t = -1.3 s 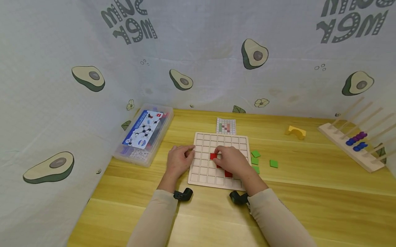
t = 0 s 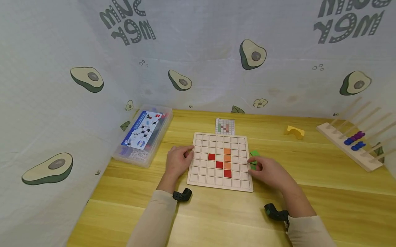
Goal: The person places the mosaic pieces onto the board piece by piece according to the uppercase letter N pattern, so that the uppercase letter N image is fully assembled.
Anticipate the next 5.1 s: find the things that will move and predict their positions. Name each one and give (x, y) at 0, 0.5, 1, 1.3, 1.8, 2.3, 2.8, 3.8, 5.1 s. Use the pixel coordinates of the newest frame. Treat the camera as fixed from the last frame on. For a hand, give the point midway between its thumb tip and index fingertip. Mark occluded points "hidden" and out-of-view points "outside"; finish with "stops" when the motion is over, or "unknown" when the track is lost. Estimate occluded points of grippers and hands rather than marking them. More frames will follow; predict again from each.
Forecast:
green square tile: (254, 167) (254, 167) (255, 169) (254, 166) (238, 162) (219, 158) (207, 151) (205, 149) (204, 149)
right hand: (256, 168) (265, 173) (265, 173) (264, 169) (248, 165) (228, 162) (216, 152) (213, 149) (256, 157)

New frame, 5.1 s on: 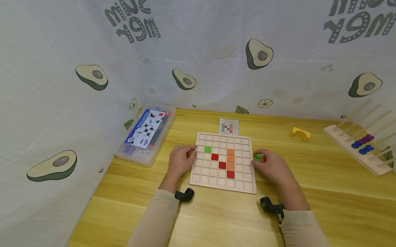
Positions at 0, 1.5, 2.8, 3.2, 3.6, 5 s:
green square tile: hidden (259, 161) (215, 162) (211, 154) (208, 153) (207, 156)
right hand: (260, 159) (270, 165) (224, 166) (220, 157) (217, 157) (220, 161)

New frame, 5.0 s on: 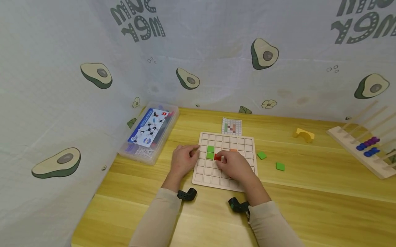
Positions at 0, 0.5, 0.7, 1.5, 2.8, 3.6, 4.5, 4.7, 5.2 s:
green square tile: (262, 156) (262, 156) (262, 156) (262, 156) (254, 153) (244, 156) (217, 163) (213, 162) (210, 163)
right hand: (223, 161) (224, 161) (232, 159) (269, 156) (264, 156) (253, 158) (225, 167) (221, 165) (217, 164)

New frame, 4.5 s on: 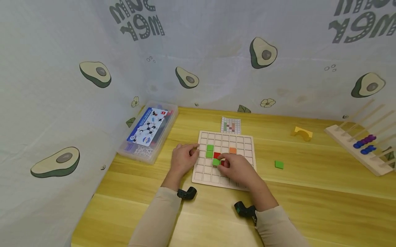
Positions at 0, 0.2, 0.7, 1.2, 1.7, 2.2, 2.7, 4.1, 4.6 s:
green square tile: (279, 165) (279, 165) (279, 165) (279, 165) (279, 165) (279, 165) (280, 165) (239, 170) (220, 172)
right hand: (225, 166) (220, 164) (217, 163) (234, 164) (264, 166) (286, 166) (291, 167) (248, 174) (230, 176)

